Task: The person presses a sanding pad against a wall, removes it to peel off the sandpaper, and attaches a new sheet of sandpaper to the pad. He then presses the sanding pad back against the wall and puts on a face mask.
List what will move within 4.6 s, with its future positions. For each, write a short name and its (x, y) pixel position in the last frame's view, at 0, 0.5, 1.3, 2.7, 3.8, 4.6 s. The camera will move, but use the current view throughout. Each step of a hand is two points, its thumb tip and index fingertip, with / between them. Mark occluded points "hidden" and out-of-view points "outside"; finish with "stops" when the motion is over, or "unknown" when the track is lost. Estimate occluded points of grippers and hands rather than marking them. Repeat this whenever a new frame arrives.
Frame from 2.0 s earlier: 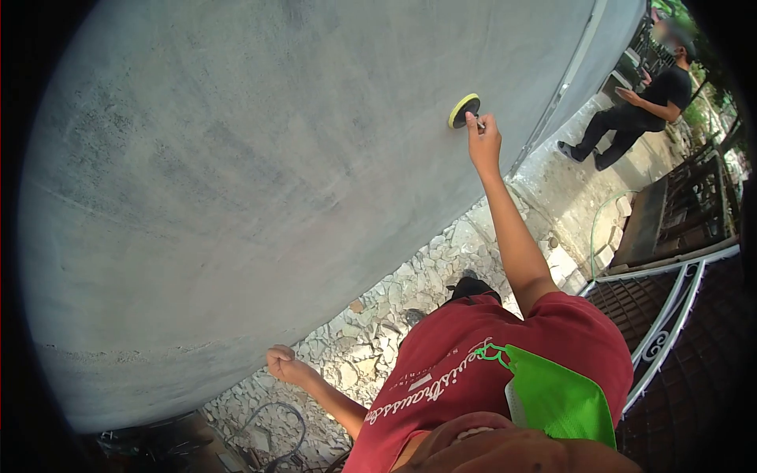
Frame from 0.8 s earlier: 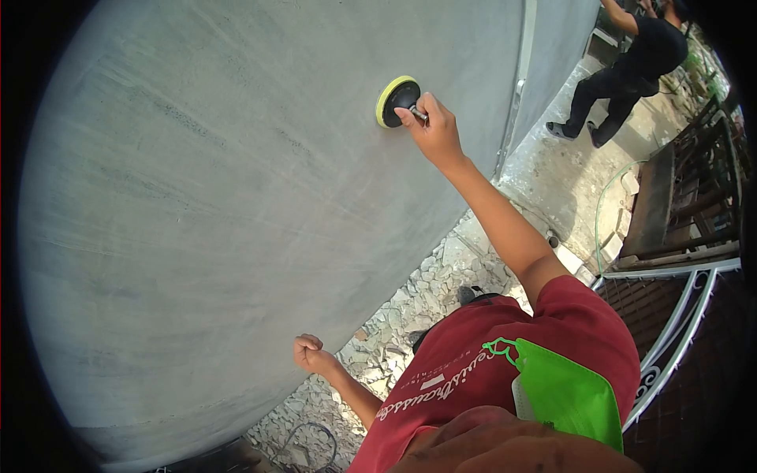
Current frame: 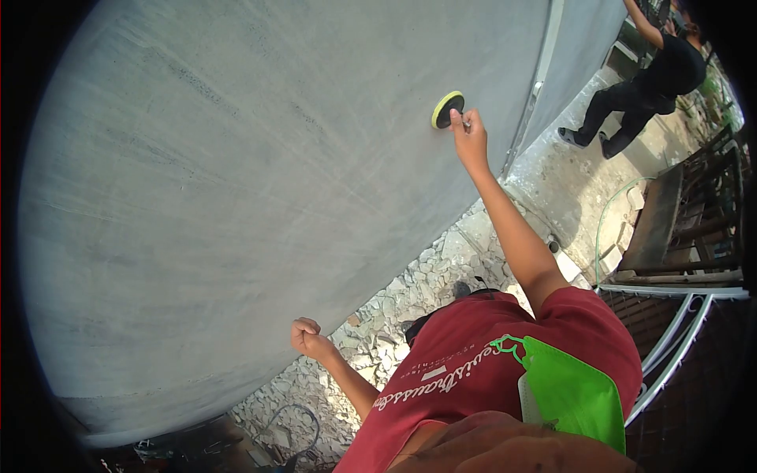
round yellow and black sanding pad: (448, 110) (427, 150) (406, 191) (384, 206) (363, 221) (391, 204)
right hand: (460, 108)/(469, 124) (431, 151)/(438, 164) (417, 186)/(415, 201) (392, 203)/(397, 204) (363, 224)/(371, 219) (392, 203)/(399, 198)

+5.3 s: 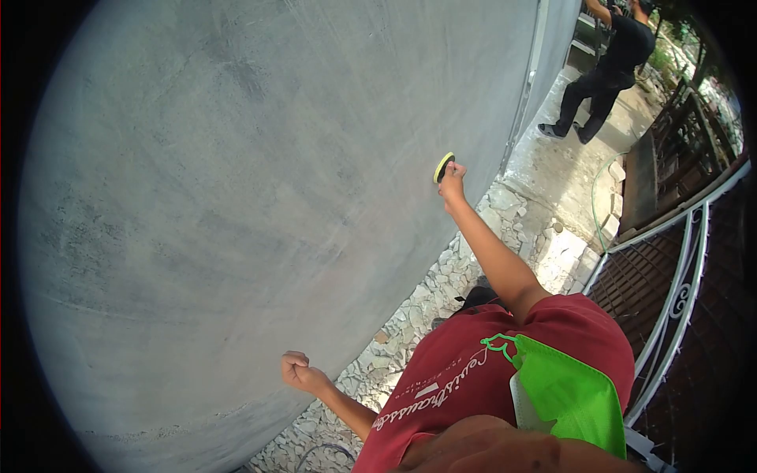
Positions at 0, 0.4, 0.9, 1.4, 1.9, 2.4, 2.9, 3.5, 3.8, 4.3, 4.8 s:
round yellow and black sanding pad: (444, 167) (445, 169) (439, 169) (442, 171) (442, 172) (435, 162) (442, 105) (449, 81) (447, 86) (425, 95) (445, 88)
left hand: (302, 361)/(304, 366) (301, 369)/(303, 373) (299, 372)/(301, 376) (297, 370)/(299, 375) (297, 371)/(298, 375) (298, 374)/(301, 378) (296, 377)/(299, 381) (294, 373)/(296, 378) (294, 367)/(296, 371) (292, 382)/(294, 383) (297, 381)/(299, 382)
right hand: (448, 165)/(448, 168) (450, 164)/(450, 168) (444, 165)/(442, 170) (447, 165)/(446, 171) (447, 162)/(445, 170) (439, 160)/(446, 159) (435, 105)/(458, 95) (440, 82)/(459, 73) (428, 91)/(452, 74) (416, 104)/(438, 84) (431, 95)/(455, 81)

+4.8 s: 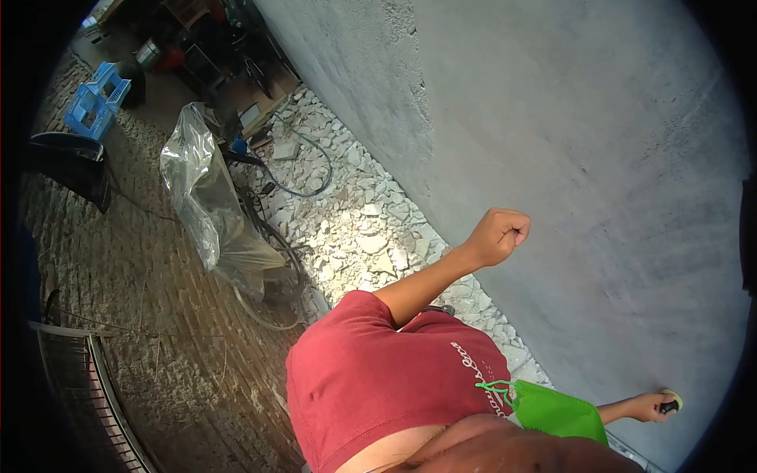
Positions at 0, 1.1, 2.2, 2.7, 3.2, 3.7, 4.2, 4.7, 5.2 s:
round yellow and black sanding pad: (671, 402) (605, 386) (501, 460) (517, 457) (474, 468) (404, 464) outside outside outside
left hand: (510, 233)/(512, 238) (613, 332)/(617, 341) outside outside (519, 411)/(523, 403) (488, 439)/(486, 438) (443, 456)/(441, 452) (408, 458)/(407, 454) (410, 461)/(410, 458)
right hand: (673, 391)/(671, 409) (613, 393)/(607, 388) (507, 464)/(502, 459) (524, 464)/(518, 458) outside/(474, 468) outside/(406, 467) outside outside outside

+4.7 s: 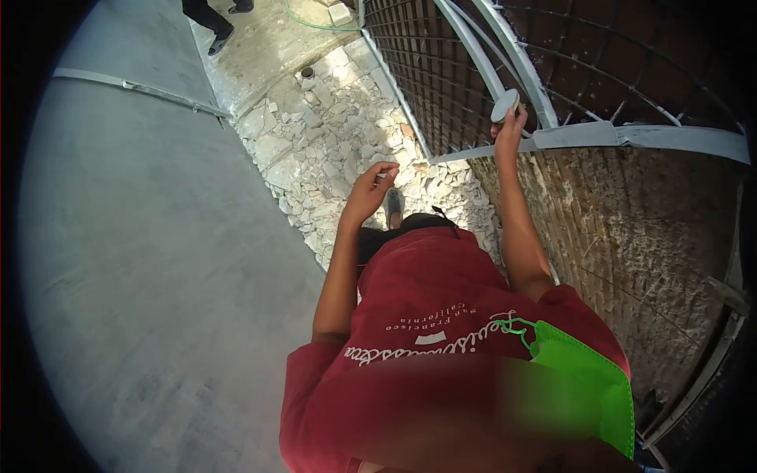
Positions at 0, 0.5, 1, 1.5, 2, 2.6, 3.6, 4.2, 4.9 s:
round yellow and black sanding pad: (505, 105) (496, 88) (496, 82) (494, 83) (496, 81) (490, 90) (646, 145) (631, 139) (632, 139)
left hand: (395, 173)/(397, 168) (393, 162)/(393, 158) (385, 169)/(385, 164) (378, 176)/(379, 171) (387, 176)/(386, 171) (388, 181)/(388, 176) (425, 170)/(424, 166) (392, 175)/(394, 170) (364, 167)/(367, 160)
right hand: (510, 110)/(511, 103) (507, 91)/(498, 91) (506, 85)/(497, 86) (500, 91)/(505, 90) (506, 88)/(508, 91) (499, 93)/(500, 95) (660, 179)/(654, 166) (643, 169)/(638, 163) (639, 194)/(632, 188)

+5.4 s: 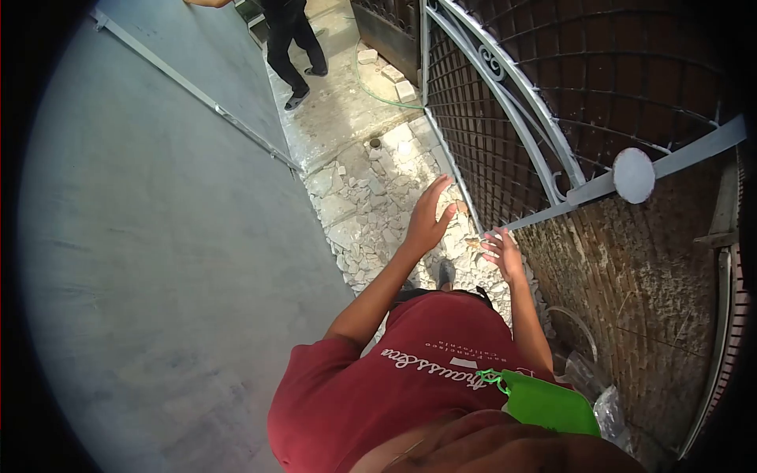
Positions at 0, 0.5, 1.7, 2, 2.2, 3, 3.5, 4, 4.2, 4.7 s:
green face mask: (550, 406) (550, 406) (546, 352) (582, 288) (473, 255) (436, 444) (444, 428) (454, 409) (447, 410) (463, 462)
left hand: (456, 206)/(450, 180) (398, 185)/(433, 188) (425, 402)/(427, 382) (410, 364)/(409, 348) (321, 281)/(339, 299) (247, 469)/(269, 453) outside/(287, 460) outside outside/(294, 469) outside
right hand: (506, 229)/(493, 229) (415, 222)/(417, 198) outside (625, 345)/(634, 323) (538, 295)/(555, 269) (507, 463)/(524, 461) (501, 455)/(510, 459) outside/(536, 471) outside outside

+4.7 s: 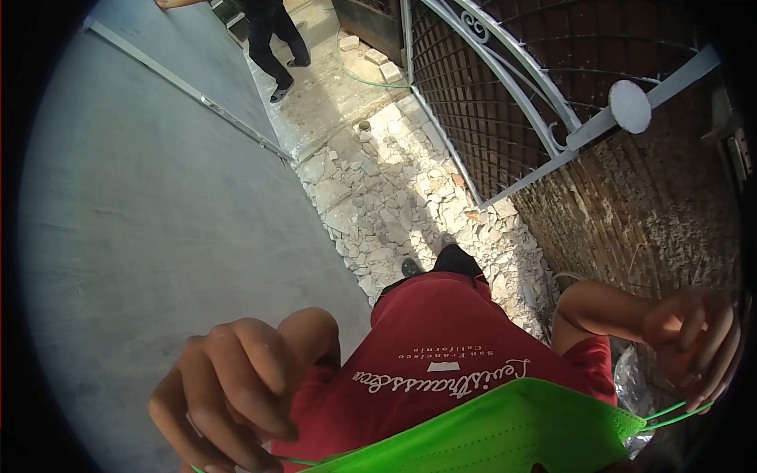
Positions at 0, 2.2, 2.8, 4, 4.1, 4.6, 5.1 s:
round yellow and black sanding pad: (629, 106) (629, 106) (629, 106) (629, 106) (630, 106) (631, 107) (615, 92)
green face mask: (503, 432) hidden (641, 382) (660, 367) (658, 368) (612, 393) (612, 393)

